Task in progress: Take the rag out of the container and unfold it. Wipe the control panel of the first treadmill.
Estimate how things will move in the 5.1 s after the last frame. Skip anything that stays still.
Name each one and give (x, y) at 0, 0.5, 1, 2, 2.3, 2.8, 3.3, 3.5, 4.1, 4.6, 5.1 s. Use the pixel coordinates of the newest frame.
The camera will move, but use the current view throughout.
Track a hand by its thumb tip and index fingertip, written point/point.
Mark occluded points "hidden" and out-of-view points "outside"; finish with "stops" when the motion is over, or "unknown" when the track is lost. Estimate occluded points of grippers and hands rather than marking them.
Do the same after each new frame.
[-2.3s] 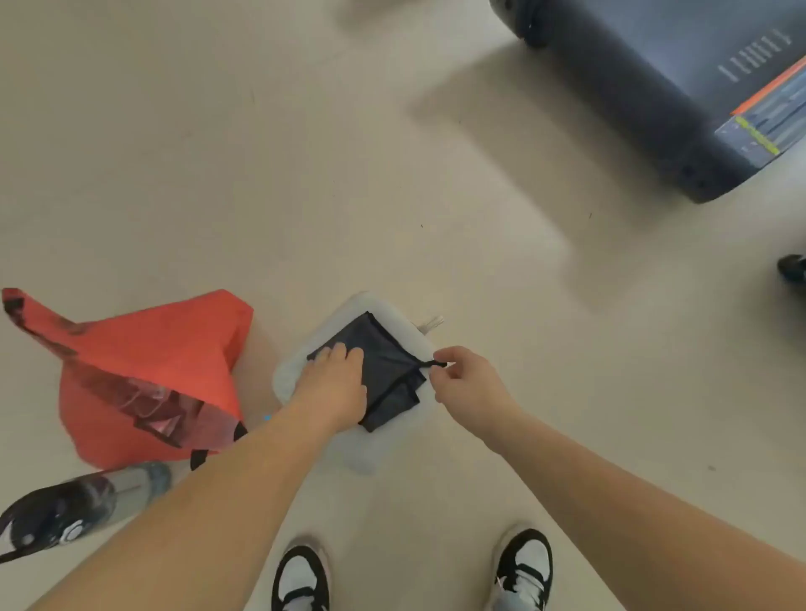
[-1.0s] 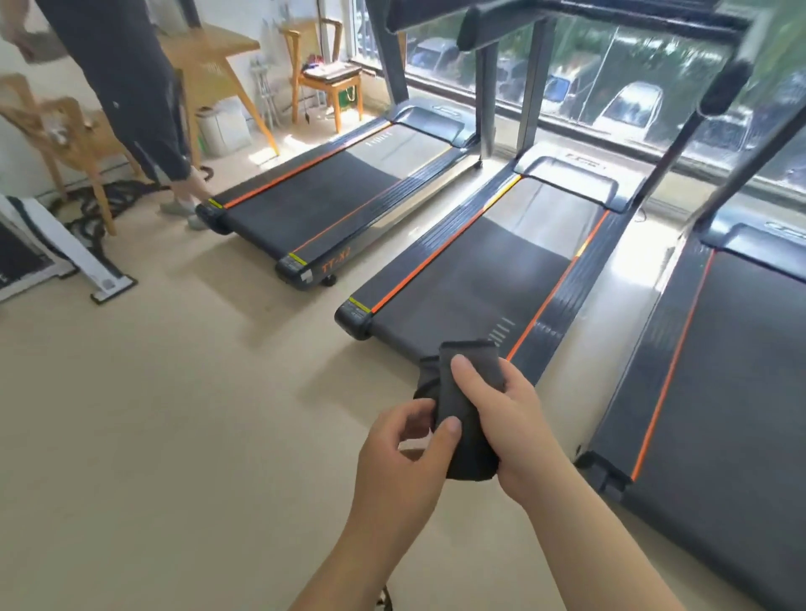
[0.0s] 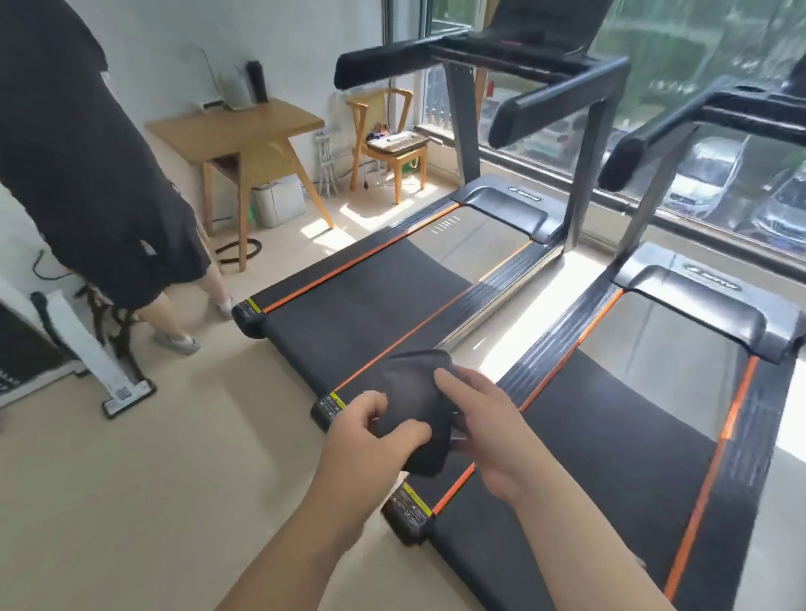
dark gray rag: (414, 406) (369, 214) (438, 164) outside outside outside outside outside outside outside outside
left hand: (425, 431)/(405, 433) (375, 231)/(383, 215) (425, 152)/(429, 150) outside outside outside outside outside (512, 4)/outside outside outside
right hand: (435, 375)/(428, 368) (382, 205)/(371, 225) (449, 154)/(445, 163) outside outside outside outside outside outside stops

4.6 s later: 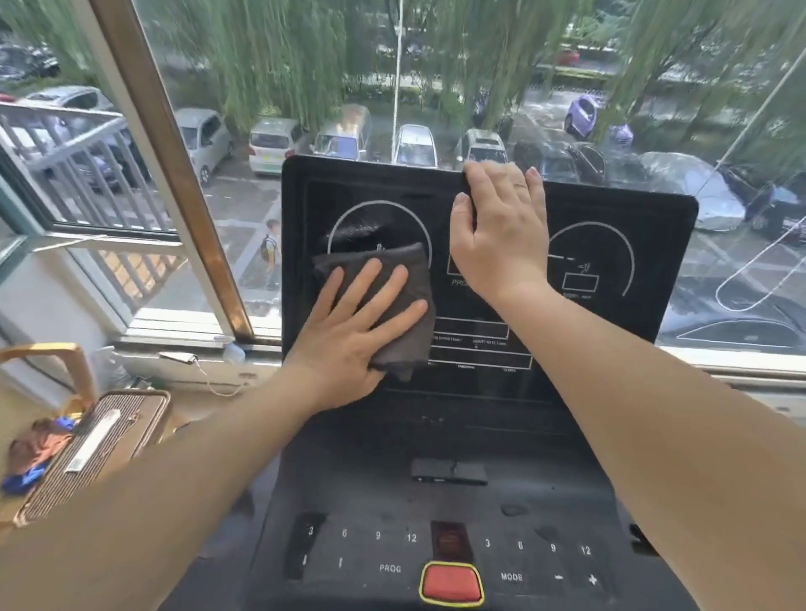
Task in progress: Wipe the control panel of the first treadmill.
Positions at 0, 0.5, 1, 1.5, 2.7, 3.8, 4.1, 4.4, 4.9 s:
dark gray rag: (382, 306) (408, 324) (386, 300) (384, 304) (457, 240) (490, 318) (476, 236) (487, 305) (459, 318)
left hand: (384, 354)/(415, 298) (402, 368)/(445, 312) (398, 353)/(413, 286) (354, 331)/(405, 299) (457, 295)/(484, 230) (457, 347)/(506, 317) (476, 288)/(503, 230) (446, 318)/(497, 298) (411, 331)/(463, 312)
right hand: (468, 195)/(473, 162) (465, 201)/(475, 164) (469, 203)/(474, 161) (468, 202)/(474, 161) (545, 206)/(550, 177) (553, 202)/(553, 173) stops

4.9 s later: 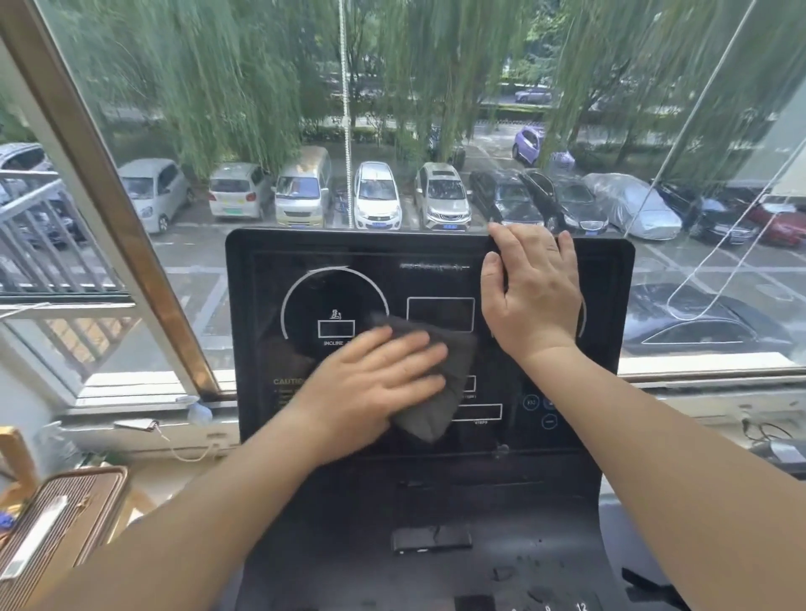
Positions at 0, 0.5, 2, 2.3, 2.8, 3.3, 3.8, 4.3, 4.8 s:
dark gray rag: (422, 374) (357, 411) (564, 381) (578, 291) (584, 292) (562, 290) (542, 292) (562, 384) (579, 468)
left hand: (374, 393)/(426, 367) (313, 443)/(369, 400) (525, 415)/(583, 385) (575, 340)/(608, 276) (572, 335)/(618, 280) (539, 334)/(585, 279) (514, 331)/(561, 283) (517, 413)/(566, 383) (567, 508)/(586, 495)
right hand: (498, 254)/(499, 227) (484, 257)/(500, 231) (632, 233)/(592, 229) (674, 203)/(598, 231) (650, 212)/(600, 234) (628, 234)/(602, 235) (624, 246)/(602, 230) (630, 270)/(621, 236) (634, 392)/(595, 390)

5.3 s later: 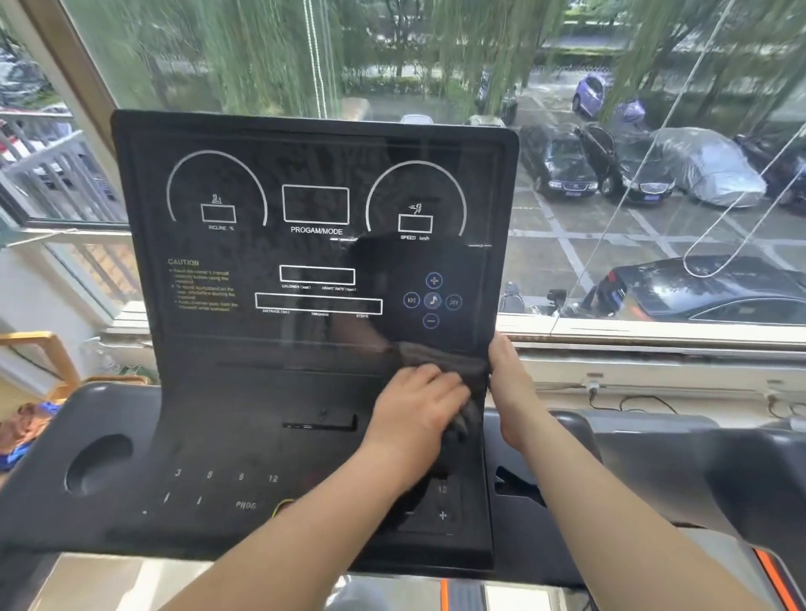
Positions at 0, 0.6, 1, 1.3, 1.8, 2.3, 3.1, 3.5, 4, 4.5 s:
dark gray rag: (441, 378) (336, 373) (428, 378) (326, 369) (424, 374) (334, 372) (246, 284) (234, 337) (199, 471) (176, 465)
left hand: (434, 413)/(458, 397) (327, 381)/(337, 366) (431, 394)/(435, 385) (321, 386)/(331, 371) (427, 401)/(423, 389) (329, 386)/(332, 376) (251, 323)/(263, 293) (236, 373)/(242, 342) (178, 512)/(213, 460) (169, 445)/(192, 421)
right hand: (490, 343)/(467, 345) (496, 337)/(488, 330) (494, 340)/(480, 343) (490, 338)/(484, 333) (491, 341)/(479, 344) (399, 387)/(424, 348) (329, 401)/(312, 378) (308, 409)/(289, 391) (261, 449)/(238, 432) (196, 482)/(207, 447)

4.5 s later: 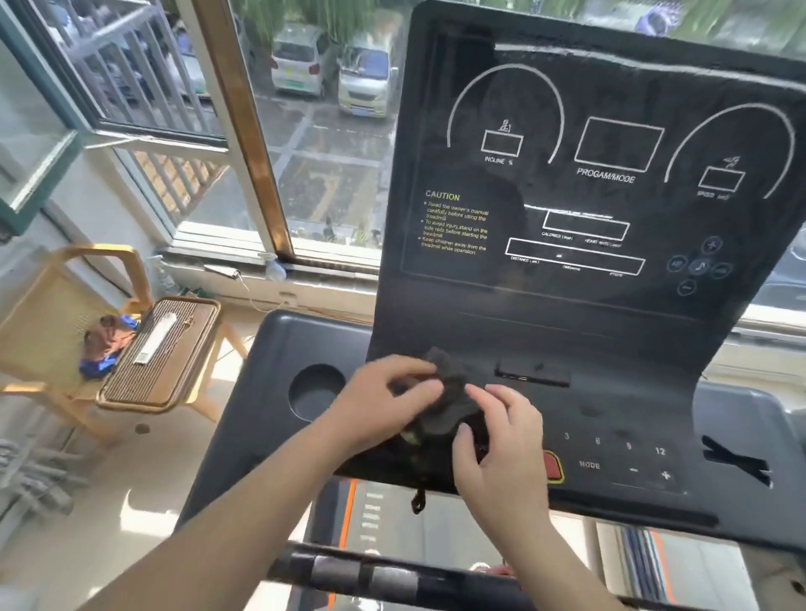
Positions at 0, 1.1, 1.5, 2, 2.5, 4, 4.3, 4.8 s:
dark gray rag: (438, 406) (402, 384) (420, 385) (489, 358) (409, 393) (553, 373) (626, 400) (577, 419)
left hand: (440, 387)/(435, 363) (353, 374)/(362, 366) (355, 374)/(363, 367) (357, 375)/(362, 369) (351, 375)/(360, 369) (458, 385)/(468, 368) (499, 387)/(512, 373) (518, 422)/(532, 409)
right hand: (466, 424)/(468, 391) (375, 421)/(396, 389) (419, 425)/(428, 387) (490, 359)/(498, 339) (418, 430)/(405, 394) (580, 393)/(548, 375) (632, 407)/(622, 391) (585, 430)/(582, 401)

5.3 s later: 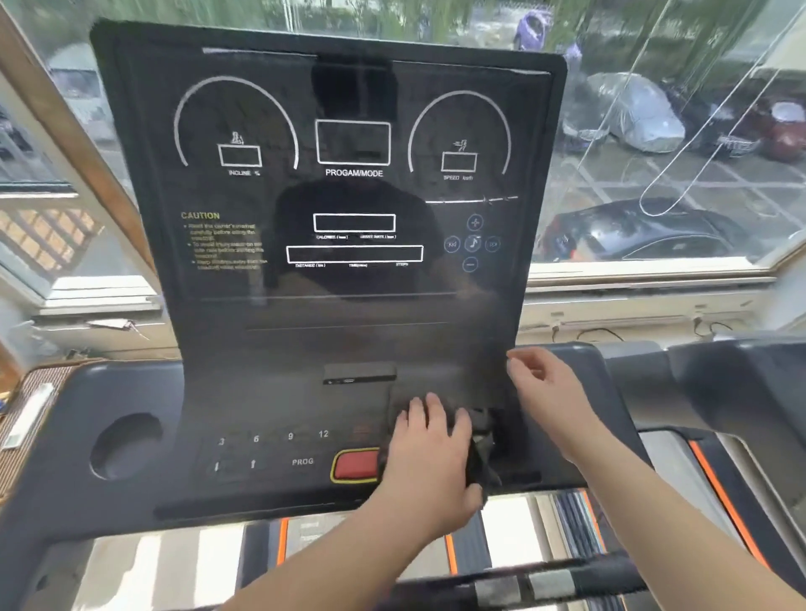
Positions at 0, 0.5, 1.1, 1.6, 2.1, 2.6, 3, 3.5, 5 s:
dark gray rag: (450, 435) (468, 368) (484, 402) (497, 418) (498, 426) (501, 426) (486, 415) (292, 430) (321, 292)
left hand: (479, 476)/(463, 402) (496, 405)/(508, 356) (510, 436)/(517, 391) (520, 454)/(537, 422) (513, 487)/(534, 446) (516, 482)/(537, 448) (491, 432)/(505, 407) (281, 425)/(286, 397) (338, 311)/(318, 281)
right hand: (507, 357)/(502, 354) (539, 382)/(528, 366) (527, 380)/(530, 400) (522, 384)/(527, 401) (521, 385)/(528, 403) (524, 385)/(533, 405) (537, 376)/(536, 404) (350, 405)/(378, 436) (492, 299)/(520, 276)

